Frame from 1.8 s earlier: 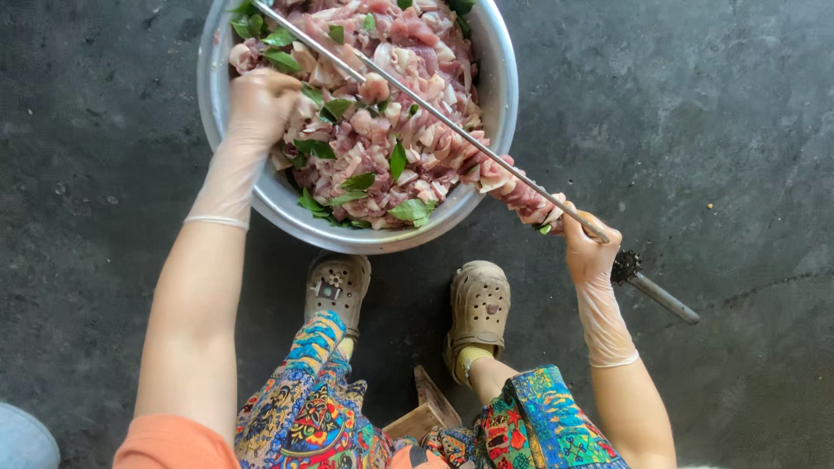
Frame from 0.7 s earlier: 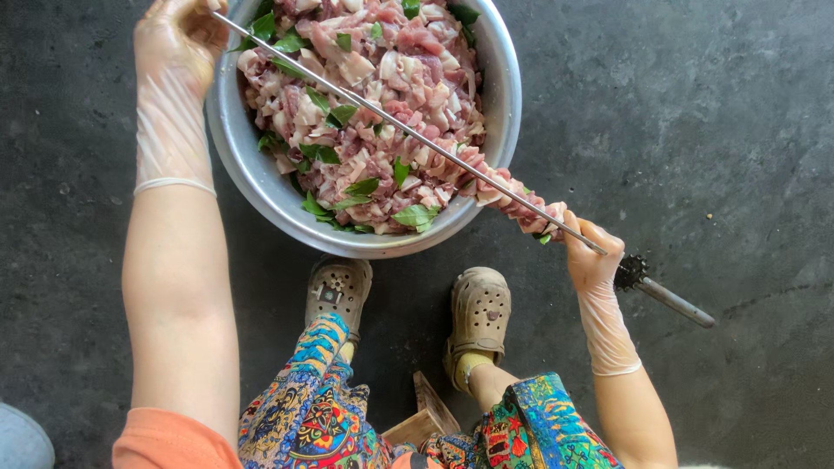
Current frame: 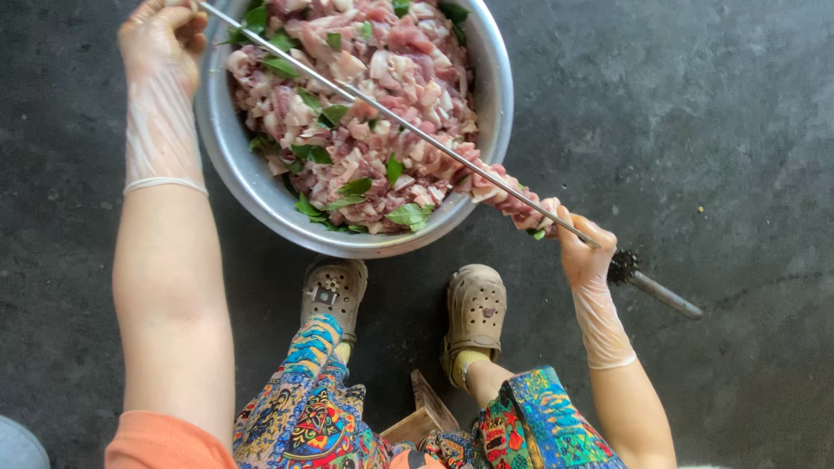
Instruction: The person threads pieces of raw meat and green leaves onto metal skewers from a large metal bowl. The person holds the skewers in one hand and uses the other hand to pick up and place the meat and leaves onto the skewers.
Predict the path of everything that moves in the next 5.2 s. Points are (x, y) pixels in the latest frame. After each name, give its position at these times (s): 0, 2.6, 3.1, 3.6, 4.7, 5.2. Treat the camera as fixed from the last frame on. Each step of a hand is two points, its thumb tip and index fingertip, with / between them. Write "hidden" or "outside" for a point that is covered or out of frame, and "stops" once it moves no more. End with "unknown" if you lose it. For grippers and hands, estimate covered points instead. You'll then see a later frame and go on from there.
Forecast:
long pronged metal skewer with meat: (459, 156) (459, 142) (461, 140) (462, 142) (462, 141) (457, 155)
dark pink piece of raw meat: hidden hidden hidden (351, 164) (254, 58) (199, 18)
left hand: (189, 6)/outside (312, 17)/(328, 22) (336, 183)/(331, 170) (337, 187)/(342, 174) (256, 49)/(266, 40) outside/(197, 3)
right hand: (560, 213)/(558, 214) (547, 204)/(560, 196) (541, 215)/(553, 210) (538, 218)/(550, 213) (545, 218)/(556, 208) (547, 220)/(560, 208)

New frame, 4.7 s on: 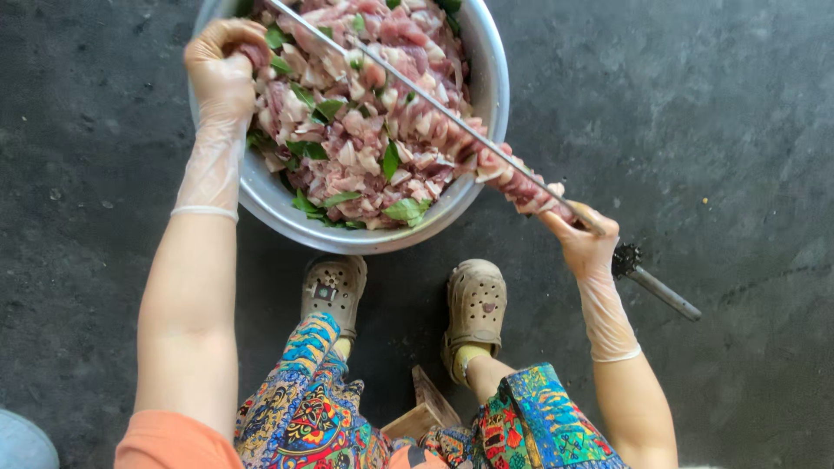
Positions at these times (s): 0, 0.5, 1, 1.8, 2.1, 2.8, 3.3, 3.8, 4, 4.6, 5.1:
long pronged metal skewer with meat: (461, 135) (456, 150) (460, 158) (454, 159) (457, 151) (459, 144) (463, 141) (460, 140) (457, 141) (455, 138) (455, 152)
dark pink piece of raw meat: (250, 55) (194, 16) (191, 16) (193, 5) (237, 21) (326, 53) (334, 50) (329, 50) (327, 53) (327, 57) (327, 90)
green leaf: hidden hidden hidden hidden hidden (316, 97) (288, 103) (287, 106) (285, 89) (261, 69) outside
reddish strip of raw meat: hidden hidden hidden hidden hidden hidden hidden hidden hidden (248, 56) (193, 33)
left hand: (252, 46)/(261, 37) outside/(191, 1) outside/(194, 2) outside unknown

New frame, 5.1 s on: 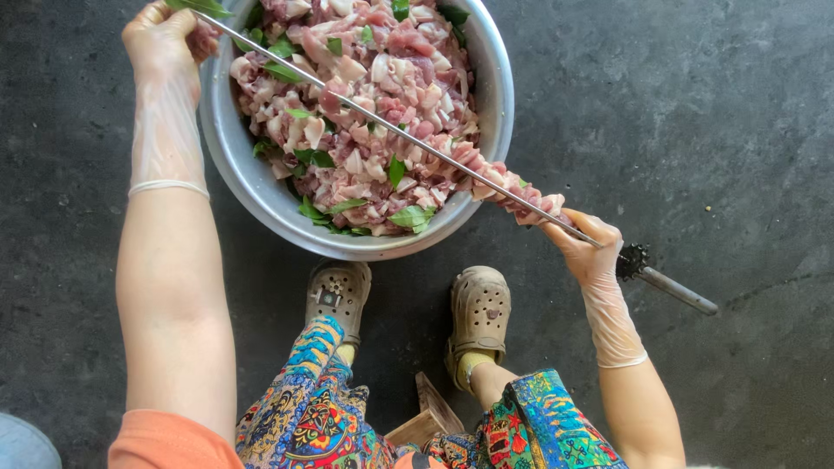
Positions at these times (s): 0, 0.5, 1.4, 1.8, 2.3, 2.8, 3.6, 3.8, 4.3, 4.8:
dark pink piece of raw meat: (332, 98) (331, 90) (326, 101) (325, 96) (326, 82) (329, 89) (331, 99) stops
green leaf: (198, 7) (172, 18) (173, 20) (184, 23) (187, 20) (191, 17) (161, 9) (160, 9) outside (167, 2)
reddish strip of raw meat: (202, 42) (179, 26) (184, 18) (195, 19) outside (202, 4) (199, 18) (198, 16) (198, 8) (197, 23)
left hand: (195, 10)/(197, 3) outside outside (191, 2)/outside outside (186, 0)/outside outside (187, 0)/outside (177, 2)/(187, 2) (196, 21)/(197, 11)

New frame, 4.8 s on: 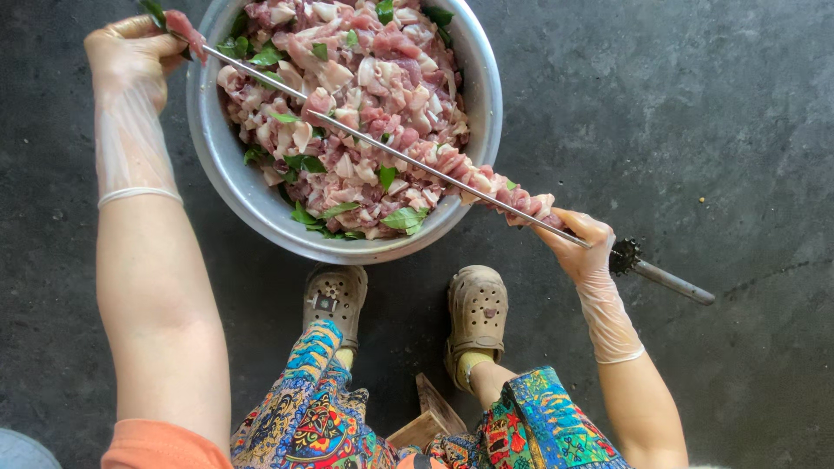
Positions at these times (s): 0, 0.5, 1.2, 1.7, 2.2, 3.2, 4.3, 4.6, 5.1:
long pronged metal skewer with meat: (451, 167) (450, 167) (436, 162) (450, 145) (457, 152) (455, 152) (452, 154) stops
green leaf: (154, 13) (143, 17) (240, 43) (300, 59) (246, 82) (280, 122) (275, 79) (193, 23) (183, 16)
reddish strip of raw meat: (185, 33) (180, 31) (264, 49) (323, 59) (299, 55) (301, 57) (298, 66) (301, 79) (304, 86)
left hand: (184, 31)/(184, 21) (180, 29)/(182, 21) (254, 51)/(272, 26) (288, 73)/(288, 48) (259, 102)/(255, 91) (285, 124)/(280, 110) (276, 98)/(278, 94) (194, 18)/(196, 13) outside

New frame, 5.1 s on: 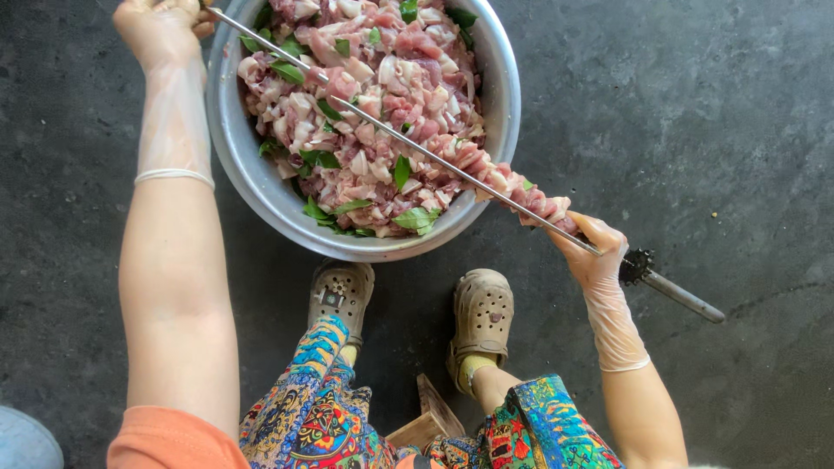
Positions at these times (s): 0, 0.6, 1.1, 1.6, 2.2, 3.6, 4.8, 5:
green leaf: (205, 5) (200, 2) (225, 10) (229, 7) (233, 4) (224, 33) (249, 52) (248, 50)
reddish strip of raw meat: (321, 81) (315, 80) (316, 61) (322, 53) (321, 54) hidden hidden hidden
pale fatty piece of raw meat: hidden hidden hidden (300, 96) (305, 134) (219, 16) (209, 28) (222, 29)
left hand: outside (203, 1)/outside (284, 79)/(294, 79) (303, 85)/(312, 95) (307, 112)/(304, 101) (204, 10)/outside (203, 19)/(218, 18) (204, 5)/(222, 10)

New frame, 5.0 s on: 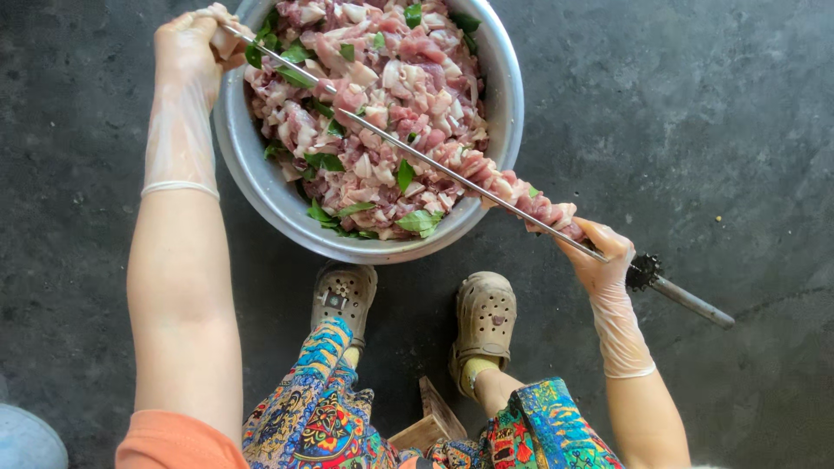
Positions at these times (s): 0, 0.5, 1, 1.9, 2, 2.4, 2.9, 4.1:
long pronged metal skewer with meat: (472, 168) (470, 172) (455, 151) (443, 122) (468, 118) (477, 114) (449, 120) (455, 145)
left hand: (212, 11)/(229, 16) (200, 11)/(218, 17) (308, 26)/(337, 41) (263, 31)/(283, 34) (263, 48)/(260, 47) (401, 154)/(383, 111) (347, 171)/(339, 137) (320, 140)/(325, 132)
right hand: (557, 229)/(572, 218) (550, 232)/(566, 221) (537, 228)/(541, 223) (514, 198)/(517, 195) (540, 193)/(547, 189) (538, 183)/(549, 185) (501, 179)/(517, 173) (517, 200)/(534, 195)

